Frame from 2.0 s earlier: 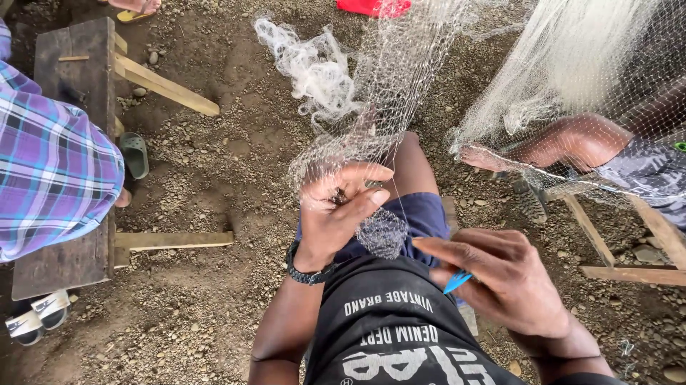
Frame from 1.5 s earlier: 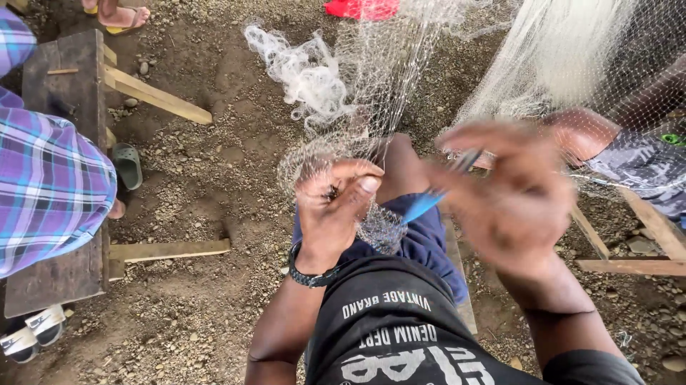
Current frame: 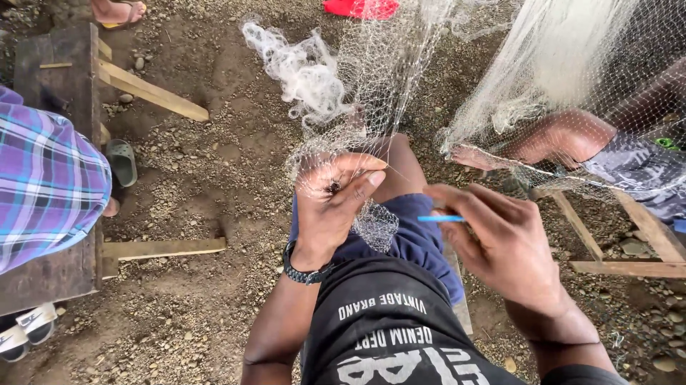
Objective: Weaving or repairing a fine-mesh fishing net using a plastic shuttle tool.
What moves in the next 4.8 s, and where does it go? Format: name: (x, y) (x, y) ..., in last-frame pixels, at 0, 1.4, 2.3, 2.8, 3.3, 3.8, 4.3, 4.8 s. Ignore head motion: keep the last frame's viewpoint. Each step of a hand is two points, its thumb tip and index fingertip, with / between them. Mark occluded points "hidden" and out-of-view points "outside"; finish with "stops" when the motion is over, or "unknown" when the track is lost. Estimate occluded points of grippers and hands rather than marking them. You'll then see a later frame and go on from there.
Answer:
blue plastic netting shuttle: (445, 219) (462, 205) (385, 182) (377, 201) (488, 213) (465, 228) (504, 304) (498, 255)
fine-mesh fishing net: (370, 112) (370, 112) (367, 112) (372, 114) (384, 112) (378, 113) (390, 115) (383, 113)
left hand: (380, 191)/(372, 166) (358, 185)/(369, 176) (351, 176)/(373, 168) (363, 181)/(366, 169) (375, 212)/(370, 202) (390, 203)/(386, 180) (385, 217)/(382, 196) (397, 191)/(397, 183)
right hand: (442, 218)/(434, 192) (436, 222)/(424, 209) (407, 179)/(392, 170) (385, 191)/(378, 191) (489, 214)/(468, 199) (441, 225)/(439, 212) (465, 280)/(454, 254) (462, 247)/(445, 233)

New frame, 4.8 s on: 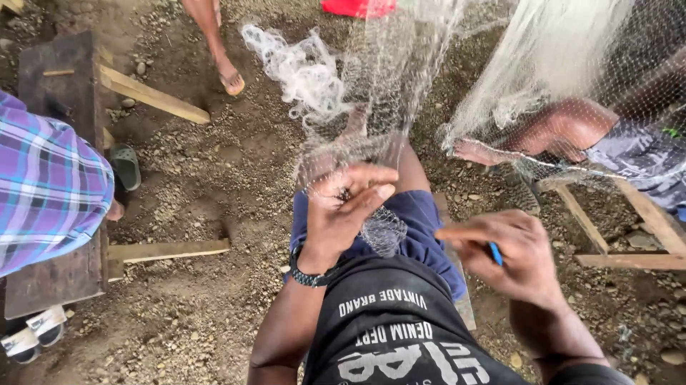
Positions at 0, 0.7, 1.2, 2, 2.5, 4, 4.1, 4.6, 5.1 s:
blue plastic netting shuttle: (495, 252) (456, 237) (443, 241) (433, 239) (429, 240) (425, 221) (423, 193) (334, 123) (367, 132)
fine-mesh fishing net: (377, 112) (388, 104) (403, 100) (385, 98) (385, 97) (376, 97) (367, 97) (337, 86) (356, 86)
left hand: (393, 190)/(393, 182) (353, 151)/(379, 134) (354, 152)/(399, 144) (335, 157)/(377, 143) (339, 158)/(382, 140) (324, 155)/(362, 160) (308, 150)/(347, 171) (272, 154)/(319, 139) (294, 156)/(340, 136)
right hand: (459, 245)/(442, 232) (431, 235)/(423, 230) (420, 239)/(412, 233) (409, 237)/(398, 223) (404, 238)/(392, 226) (438, 229)/(404, 221) (437, 193)/(412, 206) (353, 121)/(336, 118) (386, 137)/(375, 104)

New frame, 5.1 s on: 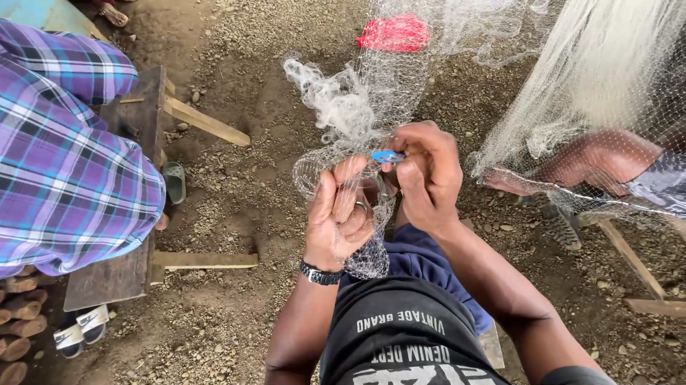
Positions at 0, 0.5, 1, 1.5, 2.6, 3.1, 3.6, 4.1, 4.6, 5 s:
blue plastic netting shuttle: (388, 157) (441, 130) (432, 132) (657, 163) (491, 247) (413, 177) (454, 167) (519, 203) (434, 255) (435, 269)
fine-mesh fishing net: (381, 118) (410, 93) (427, 97) (392, 94) (396, 121) (378, 116) (397, 115) (373, 118) (389, 131) (393, 134)
left hand: (324, 178)/(366, 161) (380, 117)/(397, 103) (390, 117)/(414, 114) (370, 134)/(371, 135) (401, 186)/(398, 176) (370, 158)/(384, 175) (385, 164)/(392, 159) (351, 160)/(358, 159) (363, 163)/(374, 164) (377, 169)/(392, 169)
right hand: (405, 163)/(396, 133) (448, 125)/(433, 116) (437, 129)/(428, 120) outside (498, 250)/(475, 240) (419, 177)/(404, 180) (464, 171)/(438, 140) (521, 211)/(499, 197) (416, 237)/(407, 228) (419, 249)/(410, 238)

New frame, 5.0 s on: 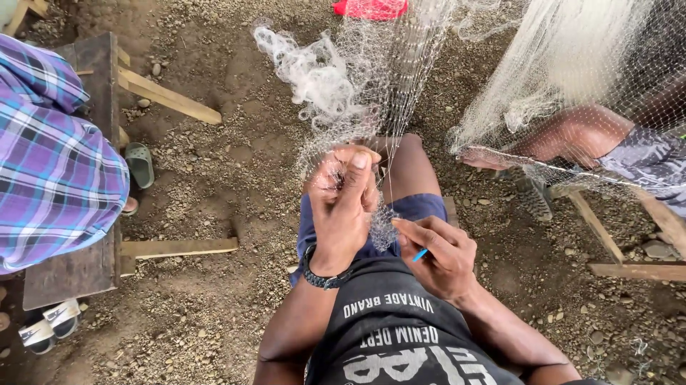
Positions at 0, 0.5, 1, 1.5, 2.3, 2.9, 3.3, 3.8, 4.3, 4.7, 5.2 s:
blue plastic netting shuttle: (420, 255) (429, 245) (370, 255) (415, 138) (530, 249) (437, 250) (416, 180) (421, 187) (396, 161) (386, 193) (579, 198)
fine-mesh fishing net: (375, 112) (379, 110) (387, 105) (376, 98) (385, 94) (385, 109) (384, 108) (370, 112) (349, 119) (368, 119) (367, 117)
left hand: (359, 153)/(375, 151) (390, 180)/(388, 159) (396, 176)/(395, 164) (373, 165)/(379, 155) (394, 164)/(388, 146) (400, 171)/(394, 169) (385, 154)/(403, 145) (366, 160)/(377, 150) (354, 166)/(363, 149) (375, 188)/(382, 164) (369, 191)/(370, 169)
right hand: (404, 234)/(394, 223) (433, 245)/(411, 216) (398, 256)/(381, 224) (424, 132)/(411, 121) (526, 228)/(548, 239) (431, 227)/(419, 228) (393, 203)/(389, 173) (397, 191)/(395, 180) (405, 159)/(404, 139) (388, 213)/(392, 174) (672, 234)/(639, 213)

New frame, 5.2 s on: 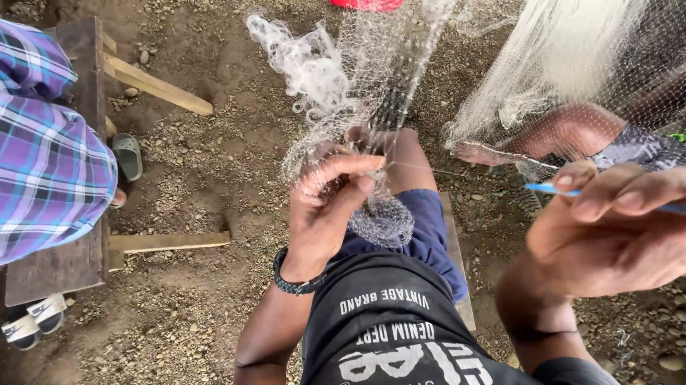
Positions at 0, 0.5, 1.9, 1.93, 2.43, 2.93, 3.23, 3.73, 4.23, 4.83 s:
blue plastic netting shuttle: (584, 195) (601, 171) (433, 195) (440, 194) (547, 53) (532, 35) (575, 71) (457, 256) (390, 182) (364, 153)
fine-mesh fishing net: (370, 109) (381, 109) (372, 103) (372, 103) (361, 104) (366, 99) (342, 98) (353, 102) (317, 100) (346, 97)
left hand: (370, 185)/(372, 163) (386, 197)/(386, 177) (367, 169)/(378, 161) (367, 169)/(379, 158) (361, 173)/(366, 156) (373, 167)/(372, 161) (339, 169)/(337, 157) (352, 176)/(352, 170) (317, 158)/(325, 154) (336, 153)/(346, 149)
right hand: (679, 232)/(645, 210) (593, 180)/(581, 169) (430, 190)/(412, 174) (437, 188)/(417, 174) (629, 32)/(631, 11) outside (581, 68)/(567, 59) (468, 253)/(451, 260) (394, 182)/(366, 179) (375, 153)/(365, 136)

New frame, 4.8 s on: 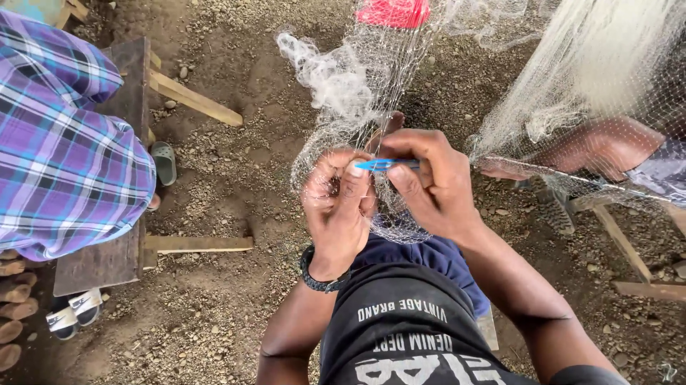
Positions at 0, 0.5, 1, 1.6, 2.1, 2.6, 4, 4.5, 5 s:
blue plastic netting shuttle: (386, 165) (383, 180) (618, 288) outside (623, 299) (519, 260) (478, 244) (473, 242) (470, 242)
fine-mesh fishing net: (370, 112) (382, 114) (391, 112) (409, 122) (406, 115) stops
left hand: (358, 164)/(369, 161) (378, 173)/(385, 162) (390, 202)/(388, 186) (412, 208)/(410, 191) (383, 173)/(393, 169) (362, 156)/(381, 149) (353, 154)/(370, 137) stops
right hand: (396, 165)/(387, 149) (379, 181)/(398, 166) (569, 282)/(580, 277) outside/(612, 375) (594, 299)/(568, 295) (514, 269)/(484, 261) (474, 246)/(445, 244) (471, 245)/(443, 241) (468, 244)/(440, 242)

